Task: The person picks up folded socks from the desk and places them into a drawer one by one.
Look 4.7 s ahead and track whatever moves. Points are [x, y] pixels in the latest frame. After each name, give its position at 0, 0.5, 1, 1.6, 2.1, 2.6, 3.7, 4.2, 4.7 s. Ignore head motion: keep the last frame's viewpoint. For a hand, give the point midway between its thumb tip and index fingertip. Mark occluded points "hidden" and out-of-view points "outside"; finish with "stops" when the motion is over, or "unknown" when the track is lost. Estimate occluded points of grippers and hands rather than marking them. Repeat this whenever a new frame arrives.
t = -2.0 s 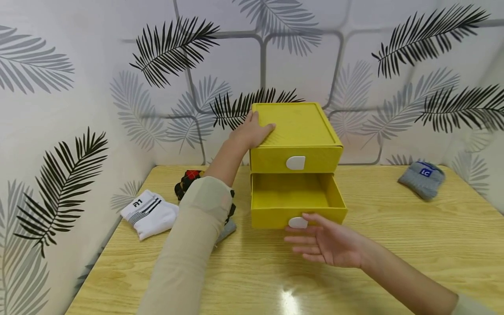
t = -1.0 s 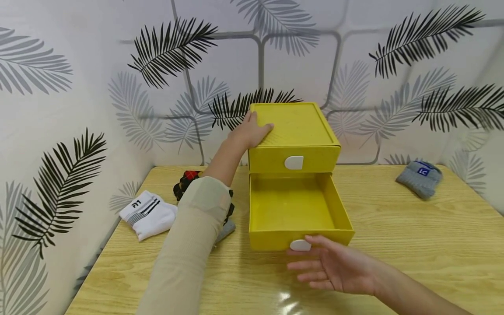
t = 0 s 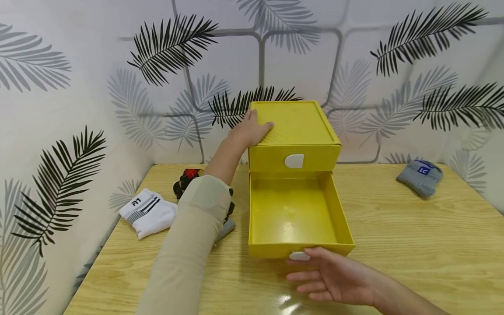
gray socks with blue logo: [421, 178] [421, 178] [421, 178] [421, 178] [421, 178] [420, 174] [402, 190] [400, 191] [398, 193]
right hand: [295, 249] [294, 253] [314, 229] [386, 158] [396, 181] [390, 184] [387, 185] unknown

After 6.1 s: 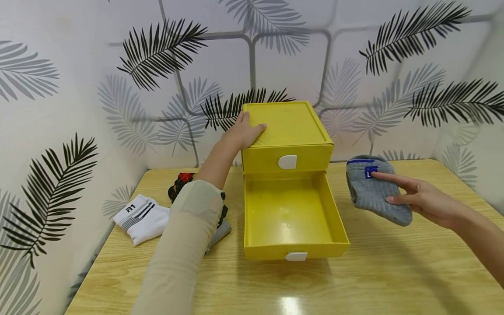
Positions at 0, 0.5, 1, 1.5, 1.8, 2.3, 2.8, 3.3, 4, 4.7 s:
gray socks with blue logo: [377, 190] [373, 197] [342, 210] [312, 209] [307, 211] [306, 213] stops
right hand: [370, 183] [366, 187] [340, 198] [306, 200] [301, 205] [308, 204] [324, 134] [303, 119] unknown

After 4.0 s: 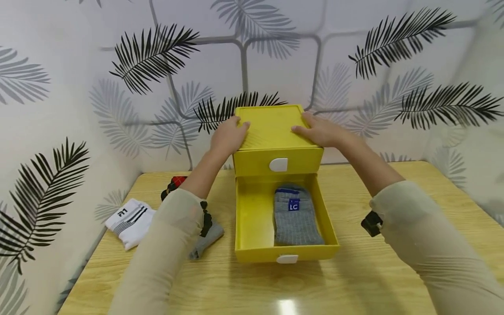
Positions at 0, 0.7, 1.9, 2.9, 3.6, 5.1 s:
gray socks with black stripes: [208, 238] [208, 238] [205, 226] [206, 211] [235, 207] [271, 215]
left hand: [246, 123] [202, 205] [207, 214] [204, 201] [226, 196] [257, 198]

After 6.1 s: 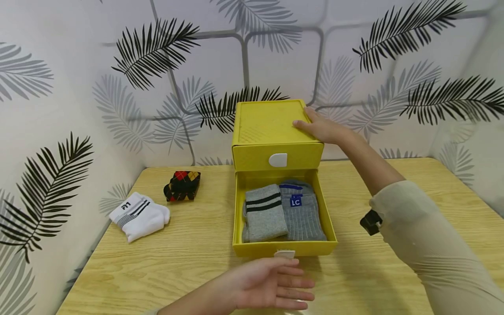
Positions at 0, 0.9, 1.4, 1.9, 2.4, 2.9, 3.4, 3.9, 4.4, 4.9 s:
yellow drawer with white handle: [284, 245] [282, 230] [280, 211] [280, 198] [277, 186] [276, 179] stops
yellow drawer with white handle: hidden hidden hidden hidden [285, 202] [285, 202] [285, 202] [276, 202] [276, 214] [278, 224]
left hand: [300, 257] [291, 233] [290, 216] [287, 203] [285, 191] [284, 183] [281, 201] [279, 202] [281, 215] [281, 226]

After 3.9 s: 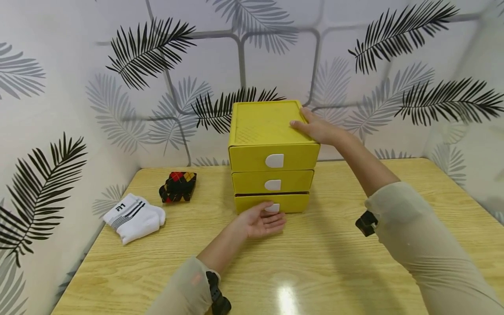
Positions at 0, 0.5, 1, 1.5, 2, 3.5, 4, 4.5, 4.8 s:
yellow drawer with white handle: [272, 203] [272, 215] [273, 225] [276, 235] [277, 244] stops
left hand: [275, 202] [277, 216] [278, 226] [282, 238] [282, 248] [149, 204] [146, 211] [151, 209] [147, 211]

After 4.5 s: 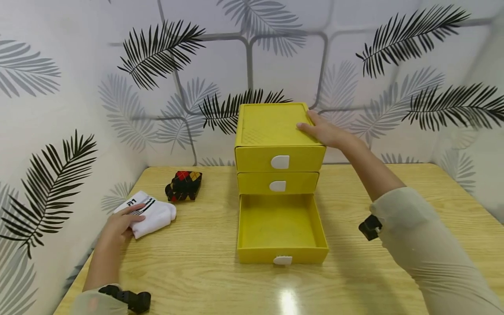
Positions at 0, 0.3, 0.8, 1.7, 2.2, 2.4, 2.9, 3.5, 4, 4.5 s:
white socks with black stripes: [147, 214] [146, 216] [148, 209] [192, 201] [222, 212] [232, 216] [262, 220] [285, 220] [292, 219] [296, 223]
left hand: [157, 207] [153, 208] [154, 203] [194, 197] [219, 206] [229, 209] [256, 211] [277, 210] [284, 209] [289, 216]

